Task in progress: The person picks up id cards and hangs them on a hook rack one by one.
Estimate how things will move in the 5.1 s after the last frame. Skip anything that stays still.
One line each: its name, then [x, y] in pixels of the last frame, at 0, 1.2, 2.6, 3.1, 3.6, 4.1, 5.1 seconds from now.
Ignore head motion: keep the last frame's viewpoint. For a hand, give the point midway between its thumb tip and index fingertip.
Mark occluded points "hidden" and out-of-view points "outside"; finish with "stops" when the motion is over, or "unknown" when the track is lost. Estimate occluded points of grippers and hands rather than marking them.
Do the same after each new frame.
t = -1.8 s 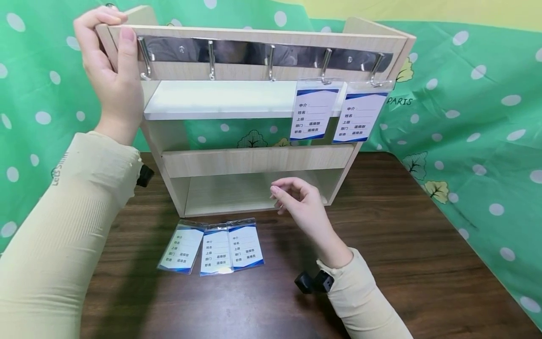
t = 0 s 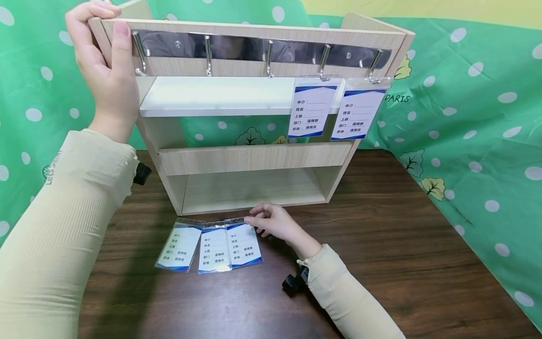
blue and white ID card in clear sleeve: [243, 243] [245, 244] [248, 238] [245, 229] [250, 216] [258, 199] [269, 132]
right hand: [255, 217] [251, 228] [255, 217] [258, 204] [265, 188] [279, 171] [293, 98]

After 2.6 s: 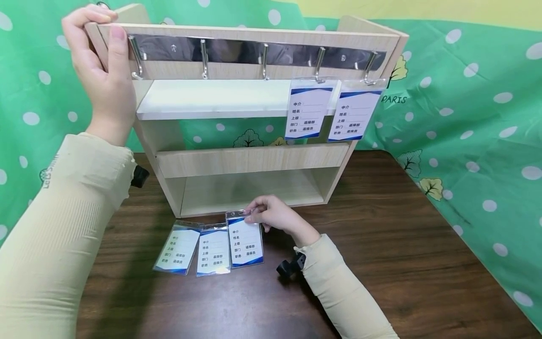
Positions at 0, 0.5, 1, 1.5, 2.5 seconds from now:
blue and white ID card in clear sleeve: [246, 240] [243, 230] [247, 217] [255, 201] [265, 134]
right hand: [253, 219] [255, 206] [262, 190] [276, 173] [288, 100]

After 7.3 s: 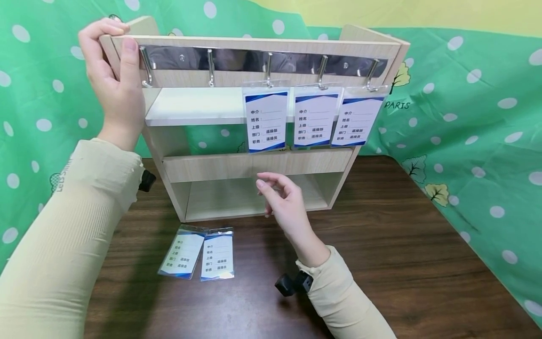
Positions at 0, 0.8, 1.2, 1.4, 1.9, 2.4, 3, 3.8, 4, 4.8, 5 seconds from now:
right hand: [266, 180] [243, 200] [238, 206] [235, 211] [232, 218] [231, 221] [229, 225] [225, 232] [225, 234] [229, 249] [230, 250]

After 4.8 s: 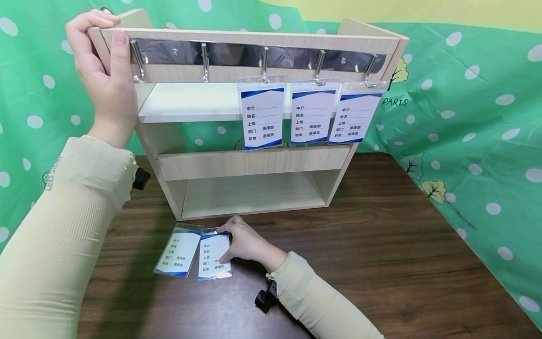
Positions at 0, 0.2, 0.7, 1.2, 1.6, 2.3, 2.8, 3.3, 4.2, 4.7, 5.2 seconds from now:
blue and white ID card in clear sleeve: [215, 255] [216, 256] [219, 257] [230, 259] [233, 264] [233, 261] [224, 254] [218, 245] [219, 244] [218, 254] [220, 242]
right hand: [225, 247] [226, 249] [231, 247] [239, 249] [243, 253] [244, 248] [234, 234] [231, 224] [231, 222] [227, 230] [231, 219]

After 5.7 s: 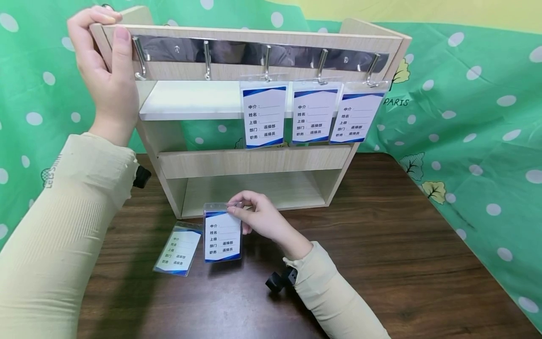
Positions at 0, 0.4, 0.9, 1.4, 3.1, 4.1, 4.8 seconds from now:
blue and white ID card in clear sleeve: [223, 234] [225, 229] [227, 224] [228, 223] [226, 228] [246, 210] [250, 211]
right hand: [236, 210] [239, 205] [242, 200] [244, 199] [238, 205] [265, 186] [273, 185]

